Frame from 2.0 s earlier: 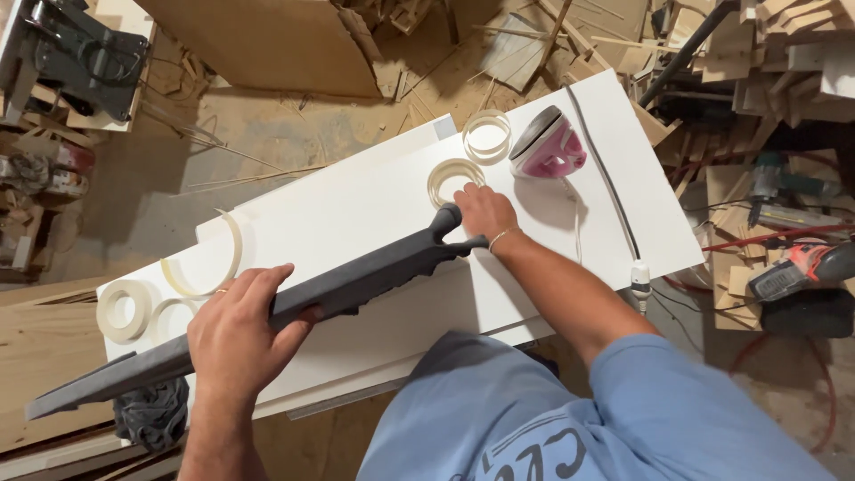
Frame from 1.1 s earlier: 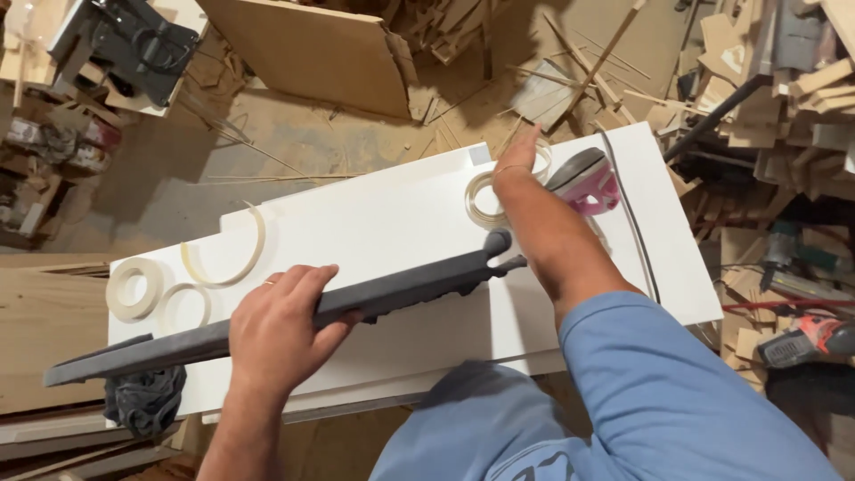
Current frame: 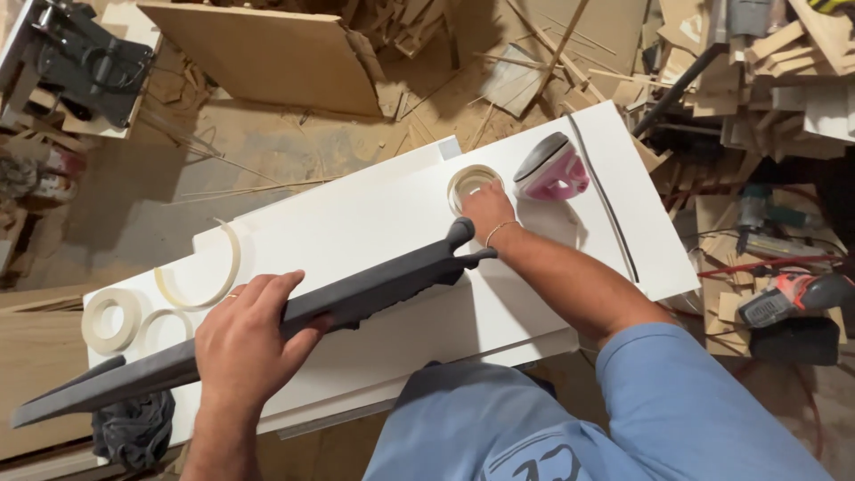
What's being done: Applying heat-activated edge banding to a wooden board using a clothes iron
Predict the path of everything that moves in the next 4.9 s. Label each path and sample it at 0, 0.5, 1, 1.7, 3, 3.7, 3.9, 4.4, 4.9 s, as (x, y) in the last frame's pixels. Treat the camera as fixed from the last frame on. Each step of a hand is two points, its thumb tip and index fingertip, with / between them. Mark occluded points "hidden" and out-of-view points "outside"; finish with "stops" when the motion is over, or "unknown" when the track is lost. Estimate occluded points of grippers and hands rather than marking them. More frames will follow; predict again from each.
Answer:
pink and white clothes iron: (552, 170) (552, 170) (554, 187) (667, 325) (509, 190) (420, 208) stops
small coil of cream edge banding: (477, 187) (457, 195) stops
long dark cloth with ragged edge: (321, 306) (288, 325) (235, 355) (200, 373) (200, 389) (204, 383) (208, 381) (219, 374) (208, 382)
left hand: (324, 319)/(298, 278) (320, 328)/(294, 280) (320, 326)/(291, 280) (299, 321)/(272, 263) (316, 347)/(293, 293) (320, 345)/(292, 291) (321, 346)/(295, 291) (341, 320)/(313, 274) (421, 289)/(436, 280)
right hand: (472, 211)/(472, 214) (561, 201)/(598, 171) (556, 201)/(569, 193) (804, 323)/(726, 250) (509, 239)/(490, 233) (422, 283)/(411, 252) (430, 286)/(424, 251) (434, 287)/(434, 250) (433, 284)/(429, 255)

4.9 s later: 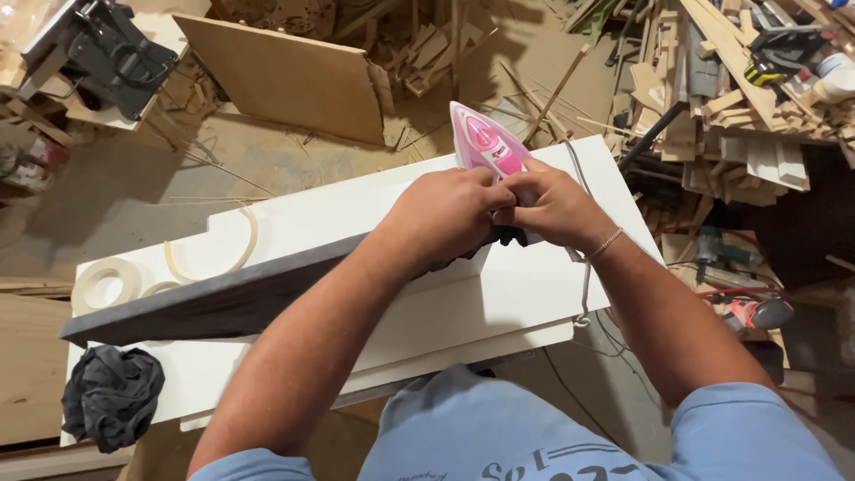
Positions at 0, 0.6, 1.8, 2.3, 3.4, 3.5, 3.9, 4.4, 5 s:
pink and white clothes iron: (492, 155) (491, 156) (494, 165) (586, 149) (537, 199) (534, 200) (515, 201) (451, 214) (506, 200)
long dark cloth with ragged edge: (287, 287) (285, 283) (295, 284) (287, 287) (263, 301) (266, 300) (250, 300) (244, 298) (324, 301)
left hand: (486, 218)/(500, 210) (495, 218)/(501, 210) (458, 224)/(452, 211) (466, 227)/(448, 221) (462, 234)/(450, 140) (456, 237)/(445, 163) (392, 245)/(383, 234) (384, 244)/(364, 240) (343, 266)/(320, 264)
right hand: (489, 223)/(487, 199) (493, 223)/(493, 204) (496, 210)/(491, 195) (563, 155)/(578, 96) (537, 188)/(536, 159) (533, 189)/(533, 165) (509, 191)/(522, 168) (422, 197)/(493, 181) (484, 170)/(533, 170)

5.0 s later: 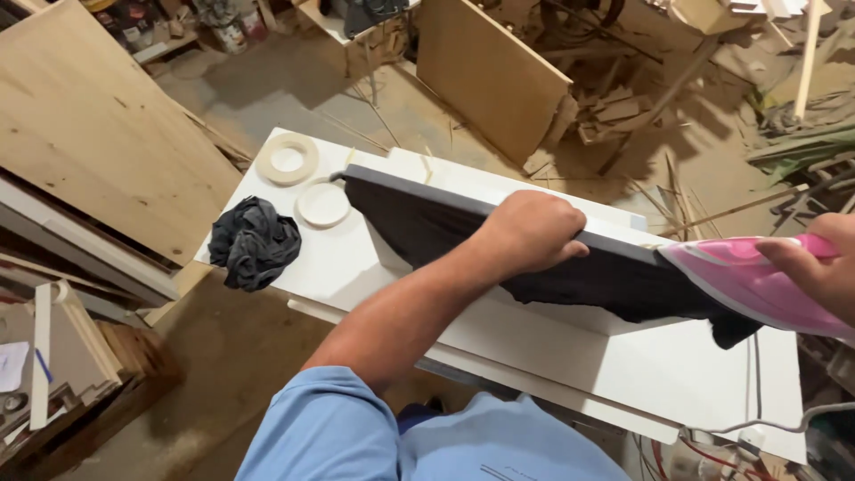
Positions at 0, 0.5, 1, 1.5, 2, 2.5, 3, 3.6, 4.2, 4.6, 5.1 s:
pink and white clothes iron: (761, 281) (767, 282) (771, 283) (765, 285) (761, 281) (752, 272) (733, 262) (779, 268) (752, 268) stops
long dark cloth with ragged edge: (541, 270) (535, 265) (536, 263) (536, 269) (533, 261) (526, 264) (542, 262) (554, 261) (565, 270) (580, 285) (557, 284)
left hand: (583, 251)/(557, 237) (459, 214)/(448, 197) (368, 188)/(370, 174) (365, 169)/(362, 171) (361, 164)/(359, 169) (548, 222)/(536, 202) (553, 231)/(543, 216) (562, 230)/(552, 209) (582, 215)/(552, 216) (599, 230)/(522, 228) (584, 228)/(513, 225)
right hand: (763, 242)/(813, 269) (776, 242)/(829, 268) (781, 240)/(784, 268) (771, 242)/(791, 273) (769, 244)/(813, 265) (756, 234)/(808, 261) (724, 223)/(784, 261) (768, 232)/(805, 237) (750, 231)/(782, 238) (736, 223)/(782, 245) unknown

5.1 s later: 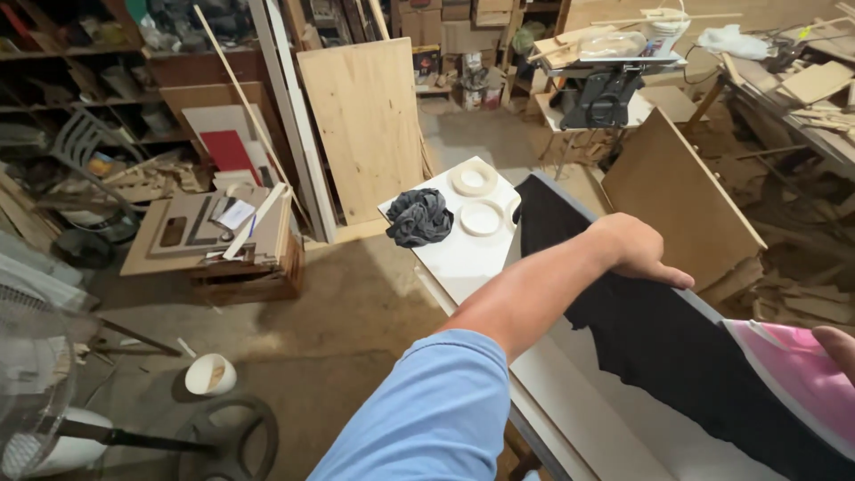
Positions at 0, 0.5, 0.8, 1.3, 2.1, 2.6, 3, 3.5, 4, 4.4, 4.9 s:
pink and white clothes iron: outside outside outside (838, 378) outside outside outside outside outside outside outside
long dark cloth with ragged edge: (648, 334) (682, 358) (668, 331) (668, 313) (675, 314) (676, 318) (676, 318) (676, 318) (678, 323) (682, 324) (685, 323)
left hand: (696, 287)/(633, 275) (714, 302)/(666, 285) (741, 298)/(685, 284) (750, 292)/(678, 272) (756, 293)/(681, 274) (757, 292)/(683, 275) (758, 295)/(681, 276) (756, 295)/(682, 276) (755, 297)/(682, 275) (764, 300)/(686, 277) (768, 298)/(690, 279)

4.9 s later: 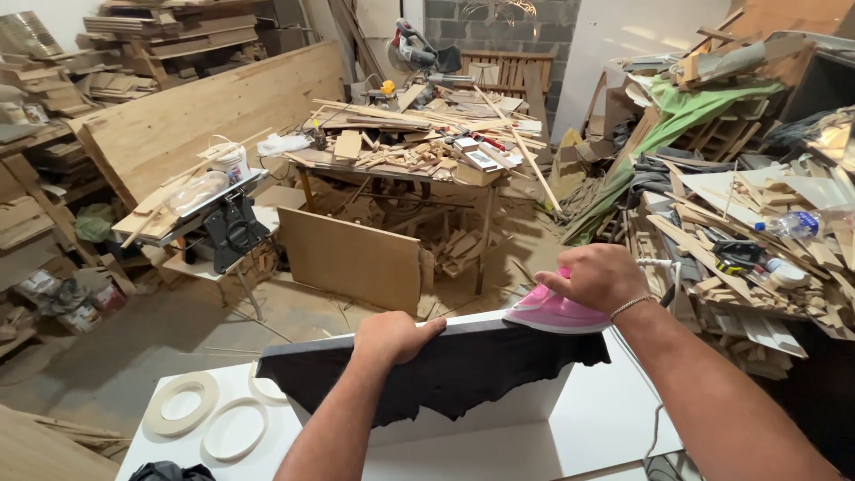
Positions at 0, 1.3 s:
pink and white clothes iron: (556, 307) (513, 311)
right hand: (539, 277)/(569, 277) (490, 283)/(523, 283)

